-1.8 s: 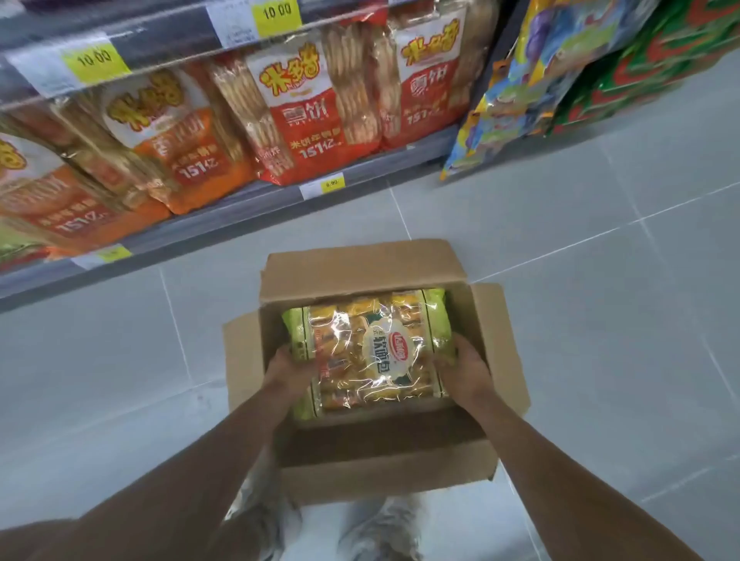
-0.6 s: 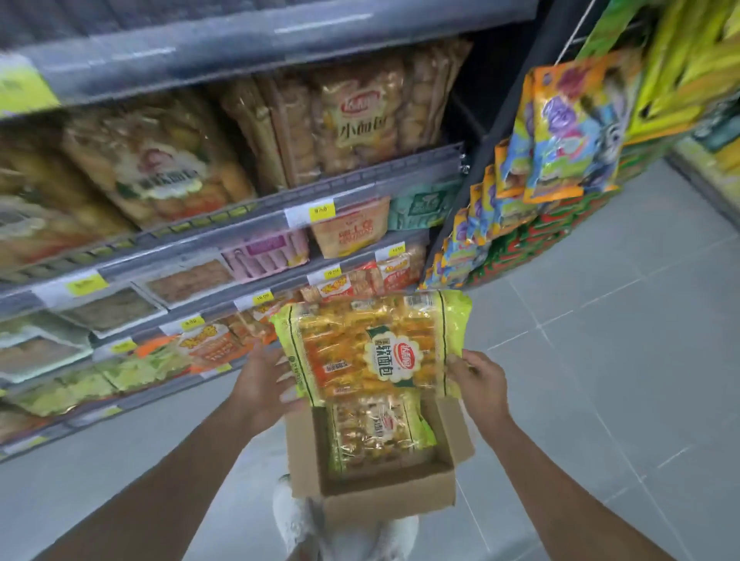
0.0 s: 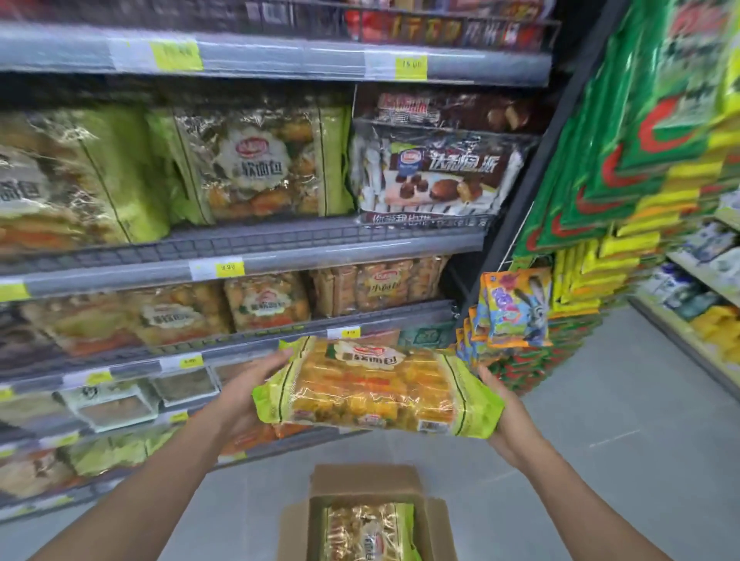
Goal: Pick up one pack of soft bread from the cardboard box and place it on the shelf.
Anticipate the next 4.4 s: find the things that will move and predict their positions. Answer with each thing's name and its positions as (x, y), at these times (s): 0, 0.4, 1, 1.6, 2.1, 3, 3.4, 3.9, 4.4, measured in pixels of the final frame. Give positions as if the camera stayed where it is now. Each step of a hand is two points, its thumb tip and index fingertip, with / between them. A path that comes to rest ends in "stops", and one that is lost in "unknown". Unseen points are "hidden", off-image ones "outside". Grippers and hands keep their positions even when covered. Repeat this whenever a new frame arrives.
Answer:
green-edged soft bread pack: (376, 387) (369, 371) (334, 314) (284, 243) (270, 174) (266, 178) (273, 180) (272, 181) (258, 175)
left hand: (295, 354)/(310, 362) (295, 350)/(276, 325) (272, 314)/(247, 272) (186, 228)/(159, 213) (175, 151)/(145, 141) (197, 209)/(191, 187) (215, 210)/(219, 181) (218, 217)/(222, 188) (294, 288)/(293, 247)
right hand: (471, 365)/(451, 369) (463, 384)/(453, 376) (421, 312)/(423, 296) (338, 231)/(359, 231) (317, 155)/(363, 153) (299, 202)/(316, 186) (290, 209)/(295, 196) (289, 212)/(299, 198) (350, 276)/(358, 255)

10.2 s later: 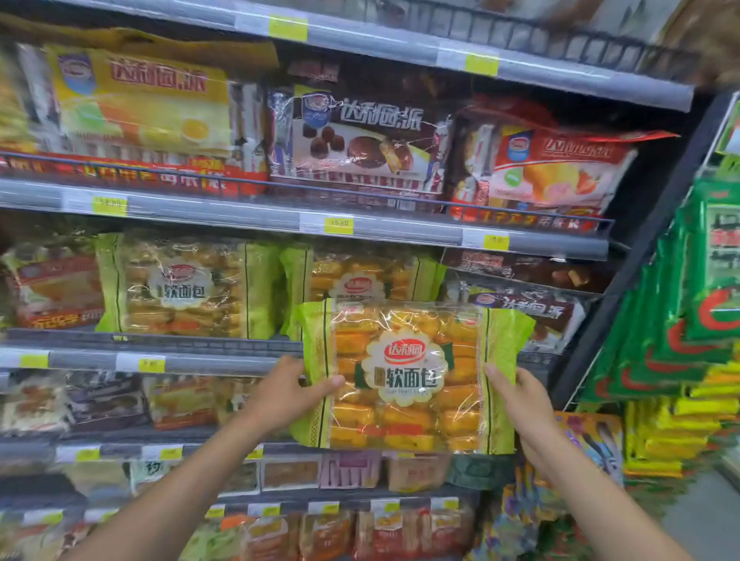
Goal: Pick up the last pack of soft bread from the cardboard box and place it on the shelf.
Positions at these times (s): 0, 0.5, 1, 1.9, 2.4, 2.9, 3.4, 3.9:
green-edged soft bread pack: (407, 377) (363, 308) (360, 290) (366, 307) (361, 300) (369, 297) (369, 296) (362, 296)
left hand: (345, 373)/(322, 383) (311, 311)/(279, 286) (318, 293)/(289, 277) (323, 312)/(306, 302) (309, 307)/(308, 285) (340, 318)/(335, 271) (342, 325)/(325, 275) (336, 318)/(317, 264)
right hand: (489, 364)/(495, 366) (399, 314)/(438, 300) (389, 299)/(416, 285) (399, 326)/(416, 324) (392, 323)/(408, 289) (388, 318)/(411, 282) (390, 324)/(414, 284) (374, 319)/(400, 282)

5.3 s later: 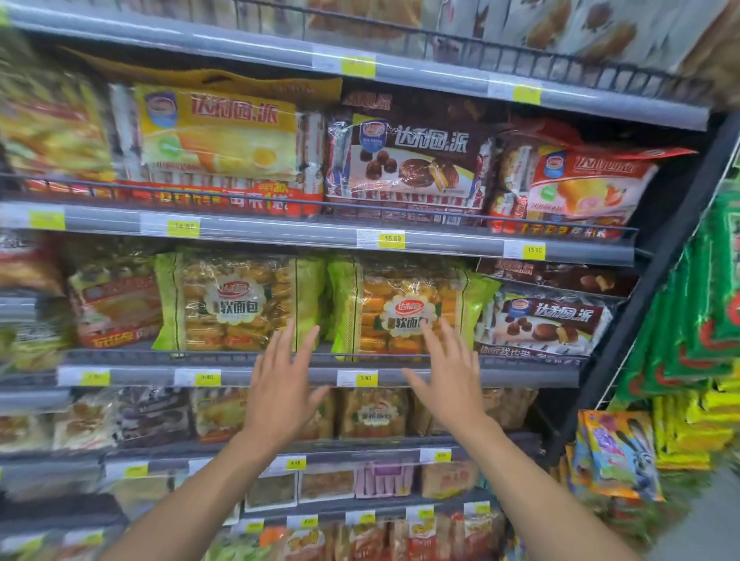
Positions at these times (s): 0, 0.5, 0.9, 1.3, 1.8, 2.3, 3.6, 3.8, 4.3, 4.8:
left hand: (330, 383)/(313, 325) (240, 384)/(216, 327) (188, 338)/(149, 297) (194, 316)/(167, 316) (211, 314)/(176, 318) (211, 331)/(196, 288) (217, 331)/(208, 289) (227, 339)/(215, 294) (255, 402)/(261, 376) (276, 433)/(276, 400)
right hand: (403, 366)/(425, 319) (322, 362)/(344, 317) (271, 334)/(303, 297) (267, 325)/(298, 293) (279, 325)/(306, 290) (273, 338)/(283, 293) (266, 328)/(282, 288) (277, 334)/(291, 296) (309, 389)/(314, 357) (312, 430)/(311, 412)

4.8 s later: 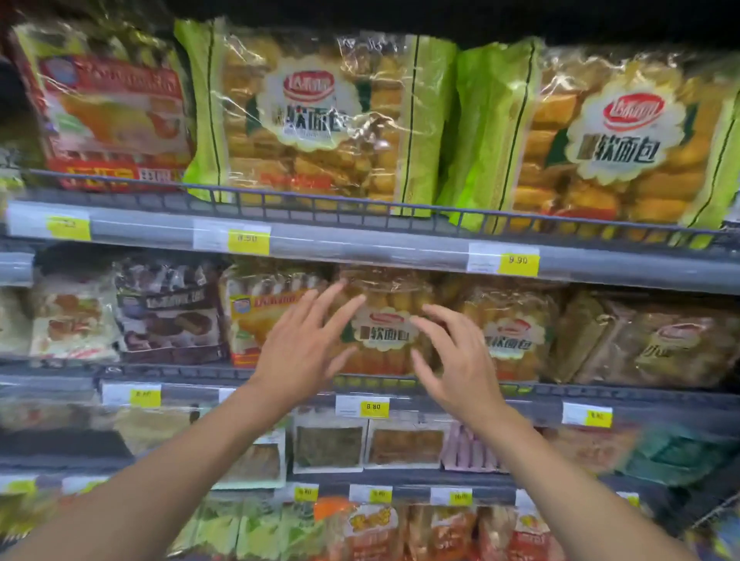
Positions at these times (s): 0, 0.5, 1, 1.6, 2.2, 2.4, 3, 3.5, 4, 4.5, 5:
left hand: (357, 348)/(357, 296) (376, 368)/(361, 305) (379, 357)/(362, 295) (375, 354)/(363, 295) (454, 373)/(476, 326) (474, 370)/(492, 314) (463, 351)/(482, 300) (422, 353)/(419, 308) (377, 336)/(336, 304) (390, 348)/(339, 300) (408, 359)/(404, 304)
right hand: (417, 348)/(415, 319) (387, 362)/(399, 320) (385, 364)/(402, 309) (385, 358)/(398, 303) (480, 372)/(498, 339) (491, 375)/(524, 329) (474, 358)/(508, 314) (478, 361)/(539, 315) (481, 351)/(545, 307) (472, 351)/(549, 312) (449, 365)/(476, 312)

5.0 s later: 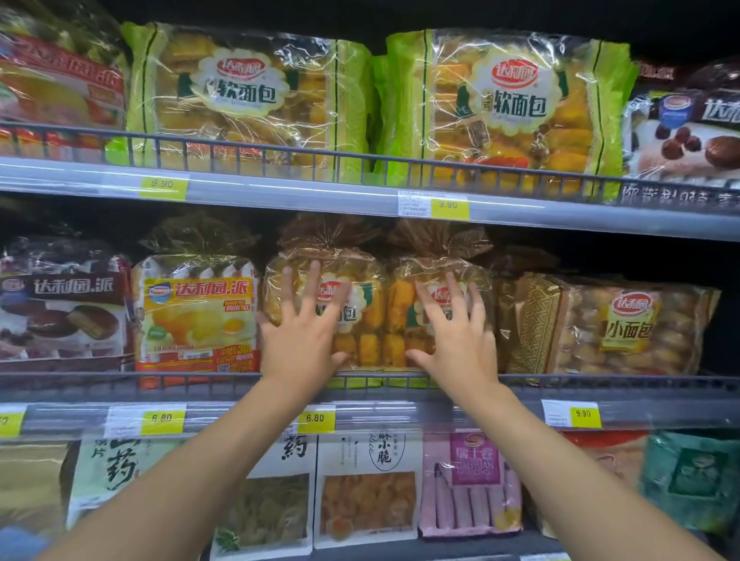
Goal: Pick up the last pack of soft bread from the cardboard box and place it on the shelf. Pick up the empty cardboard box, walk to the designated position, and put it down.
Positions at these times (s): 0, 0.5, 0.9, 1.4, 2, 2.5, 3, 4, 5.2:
left hand: (355, 352)/(344, 276) (351, 352)/(342, 280) (346, 340)/(338, 280) (398, 296)/(368, 192) unknown
right hand: (404, 357)/(423, 284) (405, 351)/(423, 284) (427, 341)/(434, 297) (629, 288)/(565, 200) unknown

